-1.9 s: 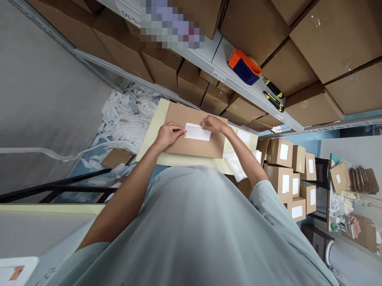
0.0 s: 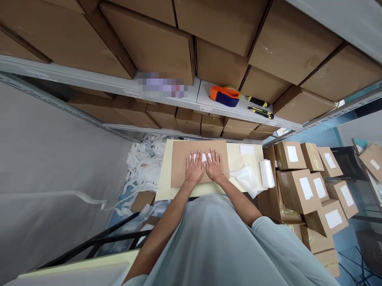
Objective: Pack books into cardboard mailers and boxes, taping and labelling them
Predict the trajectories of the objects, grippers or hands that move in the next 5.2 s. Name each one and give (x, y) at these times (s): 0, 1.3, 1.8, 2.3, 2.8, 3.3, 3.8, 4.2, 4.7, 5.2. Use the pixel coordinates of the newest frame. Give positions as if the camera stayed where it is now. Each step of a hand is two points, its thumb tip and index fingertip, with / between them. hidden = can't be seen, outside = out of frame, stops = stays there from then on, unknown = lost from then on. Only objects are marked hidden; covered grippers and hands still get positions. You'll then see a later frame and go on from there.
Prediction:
flat brown cardboard box: (200, 163) (187, 167) (262, 243) outside outside outside outside (334, 285) (321, 243) (341, 246)
white shipping label: (204, 157) (194, 159) hidden hidden hidden hidden outside (328, 278) hidden hidden
right hand: (206, 162)/(206, 152) (221, 178)/(218, 166) (271, 255)/(279, 218) outside outside outside outside outside unknown

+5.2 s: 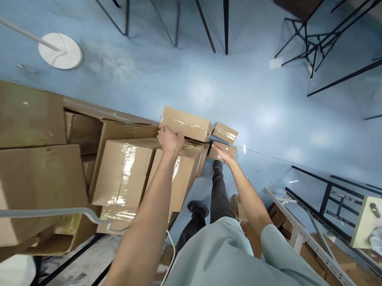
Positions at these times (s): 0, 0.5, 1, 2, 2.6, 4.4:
flat brown cardboard box: (186, 124) (96, 215) hidden hidden hidden hidden
left hand: (177, 135)/(171, 127) outside/(82, 268) unknown
right hand: (209, 143)/(209, 143) (166, 279)/(176, 229) unknown

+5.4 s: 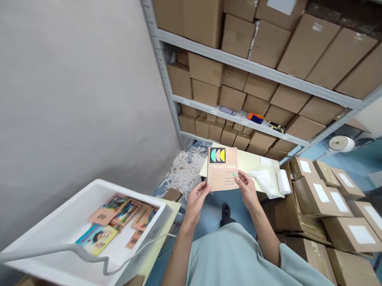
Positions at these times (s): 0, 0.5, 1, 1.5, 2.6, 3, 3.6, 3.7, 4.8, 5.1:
tan book with green and yellow cover design: (223, 168) (249, 152) (251, 144) (248, 136) (248, 131) (244, 134) (246, 131) (249, 133) (247, 139) (246, 140)
left hand: (211, 184)/(211, 182) (245, 152)/(241, 155) (251, 142)/(246, 145) (249, 141)/(246, 140) (249, 140)/(248, 136) (242, 128)/(241, 134) (248, 135)/(245, 136) (252, 140)/(249, 138) (248, 144)/(247, 142) (243, 133)/(241, 138)
right hand: (235, 176)/(235, 171) (261, 157)/(258, 156) (260, 148)/(259, 148) (245, 138)/(246, 140) (247, 131)/(244, 136) (253, 131)/(247, 136) (246, 135)/(244, 136) (249, 133)/(246, 138) (249, 136)/(246, 140) (253, 135)/(248, 139)

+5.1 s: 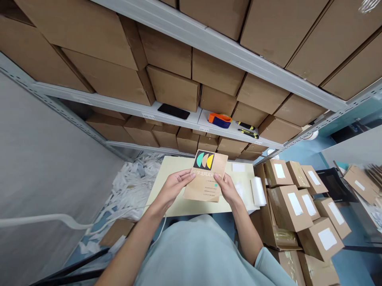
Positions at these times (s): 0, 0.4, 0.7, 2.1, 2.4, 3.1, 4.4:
tan book with green and yellow cover design: (206, 176) (208, 174) (207, 173) (199, 180) (186, 176) (171, 170) (172, 169)
left hand: (197, 174)/(198, 170) (194, 172)/(194, 168) (191, 169)/(195, 170) (189, 181)/(189, 179) (174, 181)/(175, 176) (157, 175)/(161, 170) (173, 160)/(176, 157)
right hand: (215, 174)/(209, 173) (213, 177)/(210, 170) (216, 174)/(213, 168) (209, 184)/(208, 178) (195, 178)/(195, 174) (175, 171)/(175, 169) (188, 169)/(195, 156)

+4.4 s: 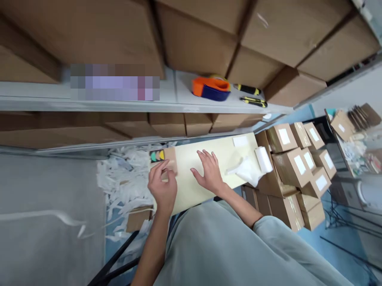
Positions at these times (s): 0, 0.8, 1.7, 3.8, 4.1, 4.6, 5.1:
tan book with green and yellow cover design: (164, 160) (164, 160) (164, 160) (164, 160) (164, 160) (163, 155) (162, 148)
white foam wrap roll: (263, 160) (263, 154) (260, 152) (261, 158) stops
left hand: (169, 167)/(170, 160) (245, 163)/(248, 161) unknown
right hand: (193, 169)/(195, 152) (260, 159)/(266, 150) (259, 158)/(265, 149) (188, 176)/(181, 170) (185, 185)/(182, 176) (182, 186)/(182, 176) (183, 182)/(184, 173)

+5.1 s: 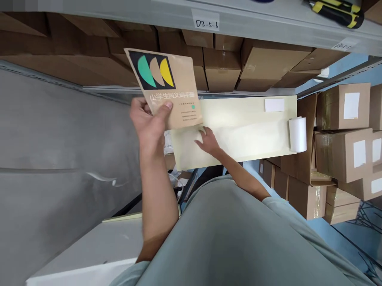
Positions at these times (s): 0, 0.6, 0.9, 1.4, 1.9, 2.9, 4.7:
tan book with green and yellow cover design: (167, 89) (199, 148) (196, 145) (195, 146) (201, 147) (224, 138) (217, 144)
white foam wrap roll: (298, 134) (298, 134) (298, 134) (297, 134) (298, 135) (295, 133) (289, 136)
left hand: (170, 105)/(158, 102) (192, 151)/(190, 152) (189, 151)/(188, 150) (183, 151)/(180, 149) (192, 153)/(193, 153) (231, 144)/(231, 144) (223, 141)/(226, 140)
right hand: (197, 139)/(200, 131) (209, 148)/(209, 146) (208, 147)/(207, 144) (208, 153)/(204, 147) (208, 157)/(205, 148) (235, 148)/(235, 147) unknown

